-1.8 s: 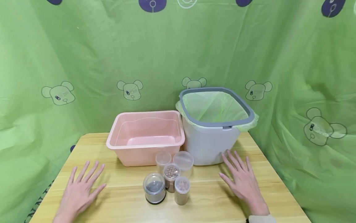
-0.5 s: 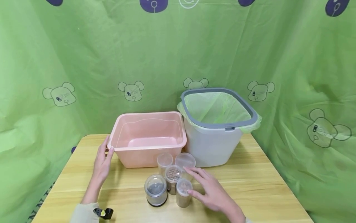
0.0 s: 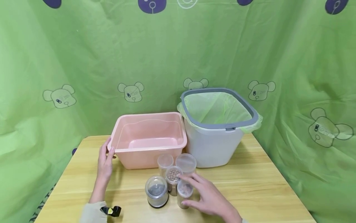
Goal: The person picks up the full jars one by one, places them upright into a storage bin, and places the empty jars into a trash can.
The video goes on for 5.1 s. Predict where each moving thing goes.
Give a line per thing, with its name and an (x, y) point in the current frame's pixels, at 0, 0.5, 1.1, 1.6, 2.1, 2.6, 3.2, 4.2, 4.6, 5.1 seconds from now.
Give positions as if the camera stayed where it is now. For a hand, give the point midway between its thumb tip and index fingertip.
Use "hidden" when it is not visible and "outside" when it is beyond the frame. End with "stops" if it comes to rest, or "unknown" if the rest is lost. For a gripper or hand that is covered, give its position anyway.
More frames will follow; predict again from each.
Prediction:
small clear jar with reddish-brown contents: (185, 194) (185, 194) (186, 192) (191, 177) (187, 157) (168, 140) (150, 122) (145, 116) (147, 120) (147, 120)
right hand: (188, 187) (189, 188) (191, 184) (195, 169) (191, 151) (173, 134) (155, 114) (150, 109) (152, 113) (152, 114)

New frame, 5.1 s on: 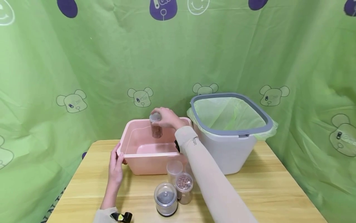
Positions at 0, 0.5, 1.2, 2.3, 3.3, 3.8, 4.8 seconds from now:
small clear jar with reddish-brown contents: (156, 125) (156, 130) (159, 137) (160, 141) stops
right hand: (161, 119) (161, 124) (165, 132) (166, 139) (153, 128) (180, 160) (190, 181)

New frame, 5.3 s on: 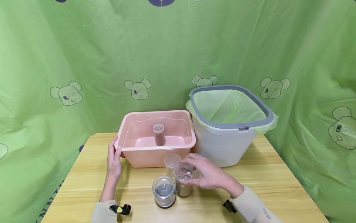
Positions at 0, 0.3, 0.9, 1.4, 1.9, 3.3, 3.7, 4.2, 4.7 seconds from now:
tall clear jar with brown mixed contents: (184, 180) (185, 174) (182, 156) (174, 136) (164, 120) (168, 131) (169, 134) (168, 136) (168, 139)
right hand: (191, 171) (191, 165) (190, 147) (182, 125) (172, 108) (175, 121) (175, 125) (175, 130) (175, 135)

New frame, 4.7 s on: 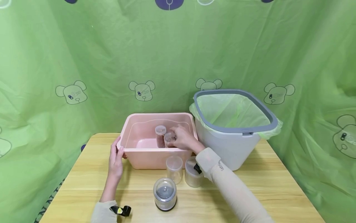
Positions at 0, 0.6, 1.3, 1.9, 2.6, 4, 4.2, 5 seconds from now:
left hand: (130, 141) (130, 141) (131, 141) (131, 141) (130, 142) (142, 143) (157, 154) (178, 193)
right hand: (177, 137) (176, 141) (179, 141) (176, 137) (186, 146) (196, 148) (216, 136) (279, 109)

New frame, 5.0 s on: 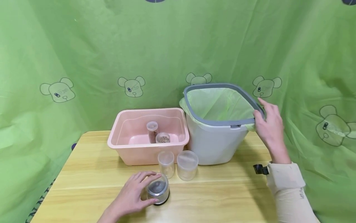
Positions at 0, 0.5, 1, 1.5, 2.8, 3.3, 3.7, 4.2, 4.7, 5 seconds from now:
wide empty clear jar with black lid: (158, 189) (158, 189) (158, 189) (158, 189) (174, 135) (198, 108) (207, 101) (213, 114) (212, 121) (212, 122)
gray trash can with green liner: (221, 125) (221, 125) (222, 127) (223, 134) stops
left hand: (170, 186) (170, 186) (171, 186) (171, 186) (181, 130) (203, 99) (213, 93) (223, 106) (222, 116) (222, 118)
right hand: (265, 102) (265, 106) (266, 108) (273, 114) stops

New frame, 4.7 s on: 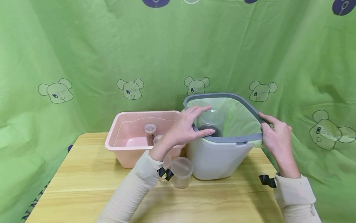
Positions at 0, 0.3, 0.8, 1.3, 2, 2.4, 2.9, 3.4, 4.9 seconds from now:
narrow empty clear jar: (165, 168) (165, 168) (165, 168) (165, 168) (165, 168) (164, 168) (164, 172) (163, 173) (169, 140)
left hand: (220, 119) (220, 121) (220, 121) (204, 122) (176, 159) (177, 165) (178, 166) (177, 168) (176, 127)

